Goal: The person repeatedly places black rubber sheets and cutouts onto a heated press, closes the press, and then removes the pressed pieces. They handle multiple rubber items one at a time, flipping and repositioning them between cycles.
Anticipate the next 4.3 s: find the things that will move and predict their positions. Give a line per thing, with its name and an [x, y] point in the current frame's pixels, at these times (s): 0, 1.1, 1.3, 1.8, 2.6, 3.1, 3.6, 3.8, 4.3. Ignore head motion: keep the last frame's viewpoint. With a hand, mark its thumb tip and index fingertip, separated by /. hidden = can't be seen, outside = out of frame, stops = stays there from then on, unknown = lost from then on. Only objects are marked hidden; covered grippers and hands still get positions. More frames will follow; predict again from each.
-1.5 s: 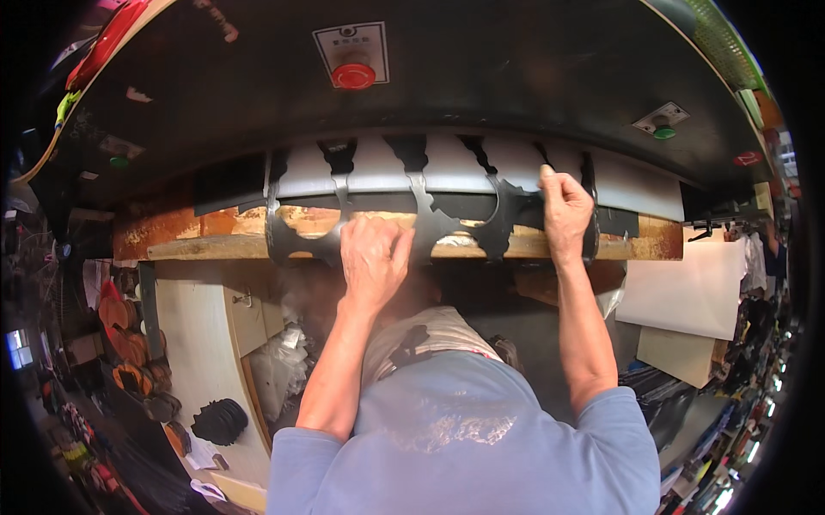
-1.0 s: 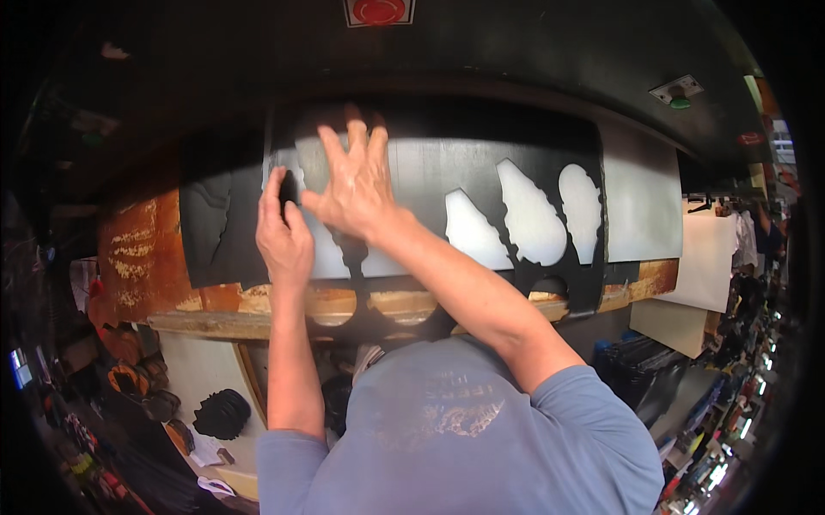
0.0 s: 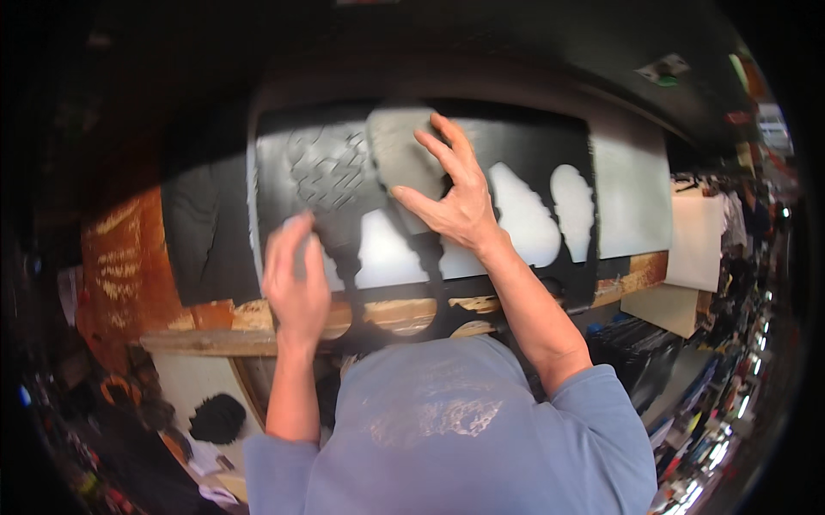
sole-shaped metal cutting die: [406, 161] hidden hidden [399, 188] [527, 184] [530, 191] stops
black rubber sheet with cut-out holes: [419, 232] [450, 278] [445, 280] [427, 263] [410, 258] [410, 258] [406, 249] [406, 249] [415, 256]
black rubber sole cutout: [326, 174] [326, 174] [326, 174] [326, 174] [326, 174] [321, 175] [397, 89] [449, 94] [416, 160]
black rubber sole cutout: hidden hidden hidden hidden [399, 167] [399, 167] [399, 167] [399, 167] [398, 195]
wooden sliding press tray with white cutting board: [387, 251] [439, 255] [430, 260] [397, 262] [369, 269] stops
left hand: [310, 245]/[305, 221] [414, 289]/[407, 293] [418, 289]/[410, 294] [405, 307]/[405, 307] [302, 262]/[297, 247] [310, 235]/[326, 217] [355, 262]/[362, 244] [372, 251]/[375, 229] [368, 230]/[375, 222]
right hand: [399, 191]/[416, 137] [551, 233]/[553, 249] [553, 233]/[553, 248] [421, 192]/[448, 147] [509, 204]/[533, 164] [342, 239]/[328, 206] [461, 95]/[455, 104] [535, 102]/[515, 112] [443, 202]/[431, 183]

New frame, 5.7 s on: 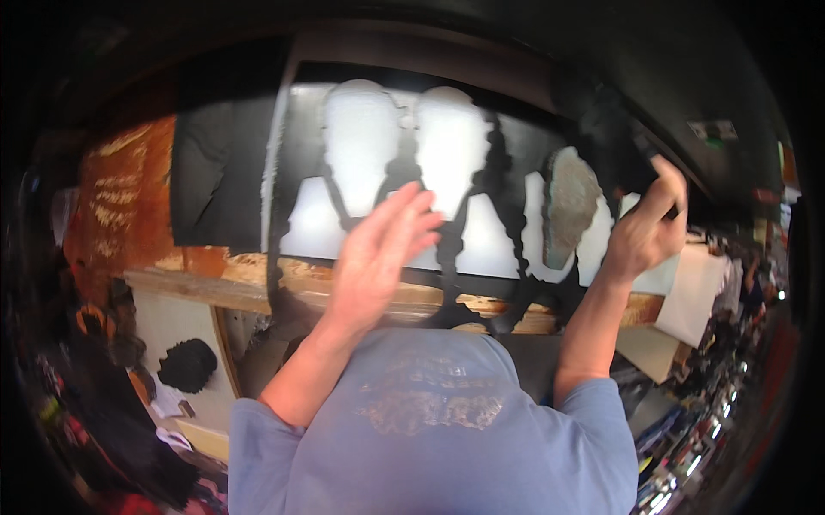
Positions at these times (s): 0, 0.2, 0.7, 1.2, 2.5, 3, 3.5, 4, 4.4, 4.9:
sole-shaped metal cutting die: [571, 203] [571, 203] [571, 203] [571, 203] [656, 229] [659, 242] stops
black rubber sheet with cut-out holes: [445, 232] [445, 232] [423, 195] [441, 188] [425, 197] [462, 213] [485, 253] [559, 311] [654, 380] [595, 499]
black rubber sole cutout: [606, 122] [422, 184] [167, 337] [193, 362] hidden hidden hidden hidden hidden hidden
black rubber sole cutout: [614, 135] [411, 195] [157, 354] [188, 369] hidden hidden hidden hidden hidden hidden
left hand: [402, 209]/[413, 183] [404, 206]/[424, 205] [166, 365]/[166, 350] [179, 377]/[170, 363] [242, 251]/[231, 239] [235, 178]/[245, 182] [268, 141]/[278, 140] [412, 180]/[409, 174] [724, 243]/[717, 228] [661, 439]/[650, 444]
right hand: [663, 176]/[656, 160] [418, 286]/[415, 260] [473, 170]/[466, 164] [486, 167]/[479, 160] [633, 237]/[657, 223] [582, 249]/[604, 239] [592, 309]/[584, 311] [598, 353]/[587, 350] [593, 452]/[587, 449] outside

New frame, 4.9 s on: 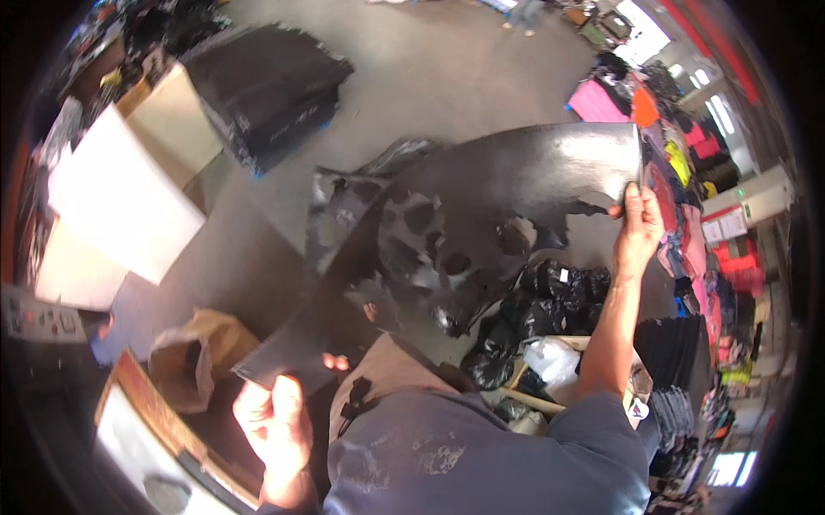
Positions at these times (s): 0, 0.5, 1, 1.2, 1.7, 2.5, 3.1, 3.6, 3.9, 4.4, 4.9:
black rubber sheet with cut-out holes: [432, 232] [464, 141] [437, 240] [437, 240] [437, 240] hidden hidden hidden hidden hidden hidden
large glossy black rubber sheet: [264, 77] [264, 77] [264, 77] [264, 77] [264, 77] [255, 84] [257, 76] [271, 90] [274, 92] [272, 60] [317, 100]
left hand: [285, 385]/[300, 357] [372, 170]/[377, 166] [272, 246]/[277, 252] [247, 186]/[251, 191] [232, 98]/[226, 106] [232, 86]/[212, 88] [232, 88]/[212, 89] [240, 100]/[227, 101] [249, 98]/[235, 99] [263, 100]/[248, 101] [233, 83]/[227, 80]
right hand: [632, 187]/[625, 187] [546, 86]/[545, 86] [409, 210]/[413, 218] [387, 207]/[391, 215] [311, 75]/[312, 78] [239, 50]/[242, 41] [245, 54]/[252, 51] [280, 69]/[281, 68] [294, 71]/[298, 67] [303, 45]/[315, 40] [381, 75]/[381, 75]

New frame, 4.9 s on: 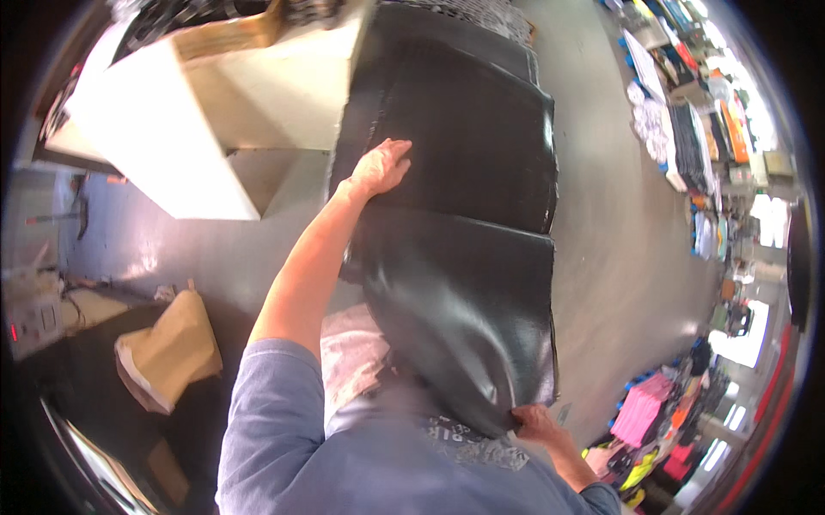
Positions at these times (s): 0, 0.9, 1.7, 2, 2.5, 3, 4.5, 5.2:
large glossy black rubber sheet: [464, 303] [407, 398] [424, 394] [331, 370] [204, 450] [139, 444] [139, 497] [141, 489]
left hand: [408, 165]/[409, 142] [418, 175]/[401, 140] [371, 449]/[381, 411] [338, 459]/[271, 417] [232, 495]/[188, 477] [165, 476]/[147, 464] outside outside
right hand: [513, 425]/[514, 421] outside [462, 432]/[437, 417] [297, 460]/[275, 430] outside outside unknown

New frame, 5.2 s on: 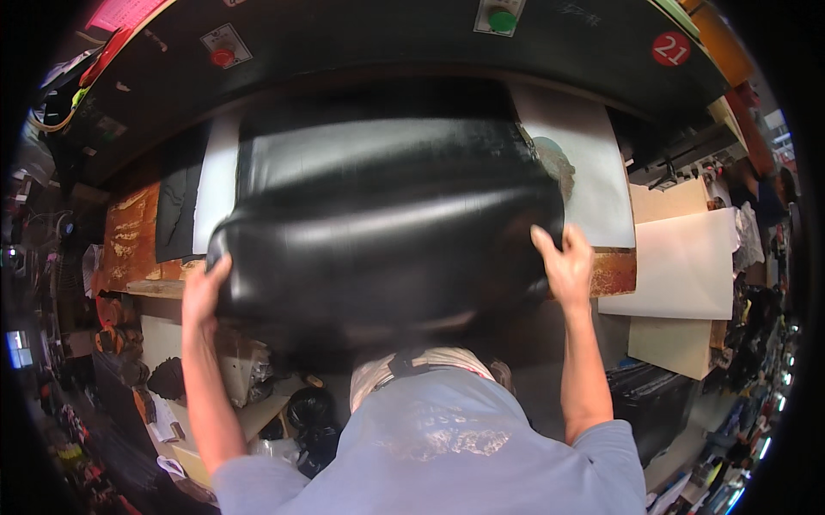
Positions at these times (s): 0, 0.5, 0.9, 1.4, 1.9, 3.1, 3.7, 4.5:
sole-shaped metal cutting die: [554, 167] [554, 167] [554, 167] [554, 167] [554, 167] [440, 156] [254, 180] [241, 180]
large glossy black rubber sheet: [387, 219] [390, 211] [366, 243] [369, 225] [384, 178] [367, 182] [374, 182] [355, 170]
left hand: [226, 255]/[231, 255] [240, 258]/[241, 251] [223, 150]/[208, 156] [219, 198]/[216, 203] [234, 147]/[229, 146] [223, 192]/[217, 200] [217, 199]/[212, 202] [212, 213]/[212, 208]
right hand: [535, 230]/[559, 247] [531, 234]/[532, 238] [493, 132]/[516, 130] [479, 183]/[501, 171] [479, 116]/[500, 115] [447, 183]/[442, 120] [263, 221]/[261, 161] [243, 223]/[233, 173]

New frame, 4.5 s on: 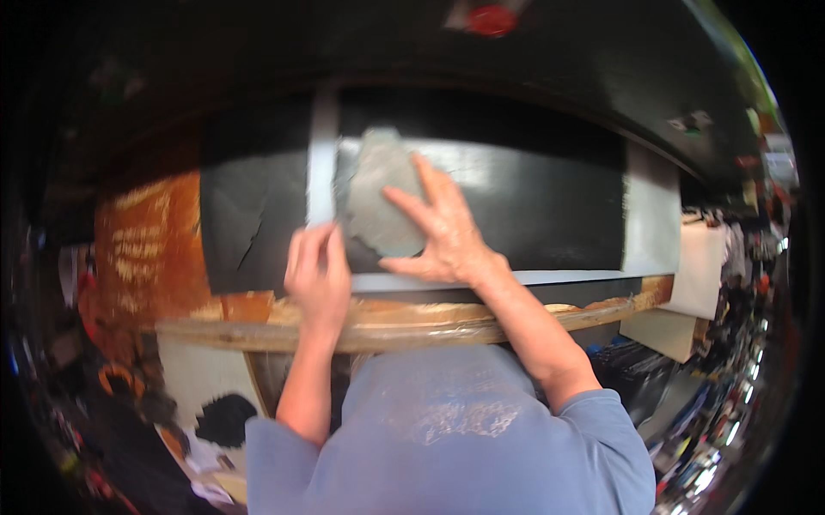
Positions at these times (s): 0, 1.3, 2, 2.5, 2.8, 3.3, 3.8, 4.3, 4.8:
sole-shaped metal cutting die: [384, 193] hidden [332, 188] [366, 152] [437, 170] [378, 168] stops
wooden sliding press tray with white cutting board: [400, 251] [464, 239] [379, 249] [367, 181] [367, 181] [437, 193] [478, 229] [467, 249] [442, 328]
left hand: [331, 237]/[332, 230] [362, 265]/[351, 283] [352, 279]/[347, 286] [302, 181]/[300, 144] [308, 179]/[307, 143] [357, 241]/[358, 240] [353, 216]/[340, 231] [355, 220]/[338, 233] [352, 275]/[357, 262]

